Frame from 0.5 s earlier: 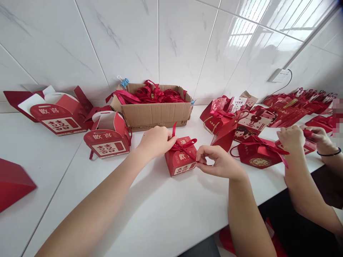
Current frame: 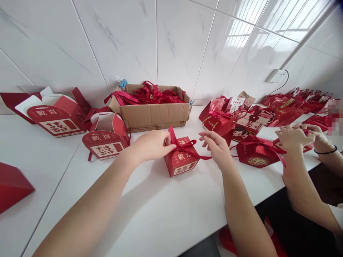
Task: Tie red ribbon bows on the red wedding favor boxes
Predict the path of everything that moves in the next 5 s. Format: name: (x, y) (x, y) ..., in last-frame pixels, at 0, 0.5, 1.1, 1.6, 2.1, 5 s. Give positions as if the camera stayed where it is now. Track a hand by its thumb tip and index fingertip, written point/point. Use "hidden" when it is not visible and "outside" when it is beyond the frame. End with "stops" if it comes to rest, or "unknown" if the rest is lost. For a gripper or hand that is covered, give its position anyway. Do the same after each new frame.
red favor box with ribbon bow: (182, 157) (180, 156) (179, 156) (177, 154) (179, 153) (214, 126)
left hand: (177, 145)/(167, 147) (180, 139)/(176, 141) (178, 136)/(172, 135) (172, 138)/(167, 132) (172, 137)/(163, 130) unknown
right hand: (204, 138)/(199, 136) (195, 148)/(192, 149) (194, 147)/(194, 150) (195, 146)/(199, 152) (197, 145)/(202, 152) (198, 143)/(197, 137)

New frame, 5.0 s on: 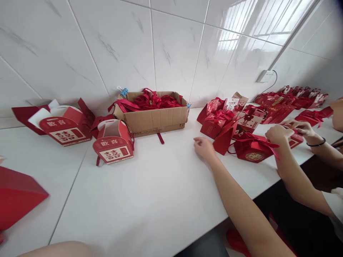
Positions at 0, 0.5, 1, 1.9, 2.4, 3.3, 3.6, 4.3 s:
red favor box with rounded flaps: (114, 143) (113, 147) (130, 155) (166, 172) (169, 176) (168, 174) (167, 175) (155, 166)
right hand: (198, 144)/(197, 138) (211, 147)/(207, 145) (187, 149)/(183, 146) (181, 170)/(174, 140) (179, 175)/(173, 145) (174, 173)/(171, 162) (172, 162)/(171, 158) unknown

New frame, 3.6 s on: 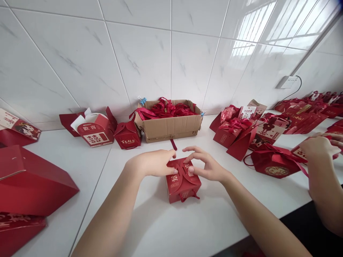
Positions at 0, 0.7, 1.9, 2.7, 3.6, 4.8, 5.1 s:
red favor box with rounded flaps: (183, 181) (174, 171) (187, 180) (188, 178) (188, 173) (187, 177) (185, 177)
red satin ribbon: hidden hidden (239, 181) (217, 176) (209, 173) (179, 162) (177, 164)
left hand: (179, 170)/(175, 161) (140, 176)/(144, 161) (179, 174)/(175, 174) (184, 172)/(178, 176) (192, 148)/(185, 161) unknown

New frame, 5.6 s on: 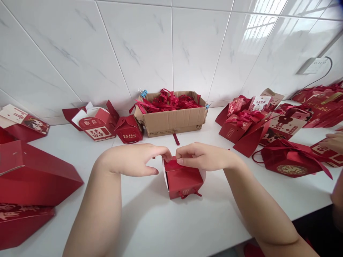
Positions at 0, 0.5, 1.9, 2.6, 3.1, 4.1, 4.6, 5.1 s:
red satin ribbon: (173, 163) (172, 164) (171, 163) (170, 165) (170, 165) (162, 162) (159, 166) (157, 169)
left hand: (157, 171)/(166, 164) (157, 171)/(166, 160) (163, 178)/(159, 166) (166, 175)/(160, 165) (163, 163)/(168, 159) (129, 124)/(128, 105) unknown
right hand: (179, 162)/(188, 167) (176, 162)/(184, 169) (178, 163)/(177, 162) (176, 164)/(175, 163) (173, 165)/(175, 165) (187, 168)/(183, 167) (184, 168)/(187, 169) (206, 165)/(200, 145)

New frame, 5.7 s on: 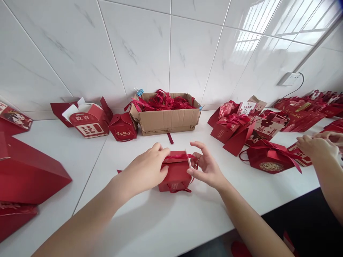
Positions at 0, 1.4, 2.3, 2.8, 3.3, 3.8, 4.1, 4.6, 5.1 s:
red favor box with rounded flaps: (176, 172) (178, 175) (179, 173) (178, 175) (177, 176) (177, 178) (175, 177) (176, 177) (172, 180)
red satin ribbon: (176, 158) (168, 162) (185, 160) (189, 159) (182, 163) (178, 146) (176, 143) (175, 140) (173, 142)
left hand: (167, 164)/(165, 168) (123, 123)/(131, 132) (172, 162)/(172, 153) (167, 163)/(169, 169) (163, 153)/(165, 150) (179, 132)/(188, 140) (191, 134)/(192, 140) (179, 126)/(177, 131) (169, 153)/(173, 122)
right hand: (189, 169)/(190, 147) (208, 147)/(211, 159) (229, 149)/(227, 163) (208, 138)/(205, 141) (194, 151)/(193, 137) (188, 157)/(183, 135) (182, 148)/(179, 144) (180, 138)/(181, 141) (177, 133)/(173, 139)

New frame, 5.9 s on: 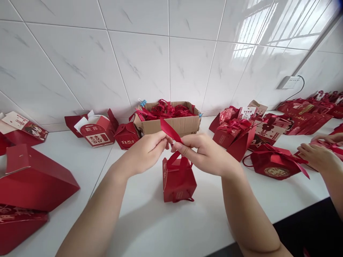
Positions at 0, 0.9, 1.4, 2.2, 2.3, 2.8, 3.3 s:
red favor box with rounded flaps: (179, 181) (176, 172) (176, 173) (178, 172) (179, 172) (182, 171) (183, 167)
red satin ribbon: (175, 146) (177, 142) (175, 140) (176, 153) (177, 154) (179, 156) (180, 154)
left hand: (168, 141)/(168, 150) (180, 138)/(177, 147) (168, 129)/(164, 128) (148, 145)/(150, 138) (146, 147)/(150, 139) (145, 150)/(147, 144) (143, 152)/(145, 146)
right hand: (175, 145)/(178, 158) (181, 148)/(187, 161) (184, 139)/(184, 152) (196, 155)/(203, 165) (198, 157)/(203, 168) (204, 158)/(210, 169) (209, 154)/(218, 164)

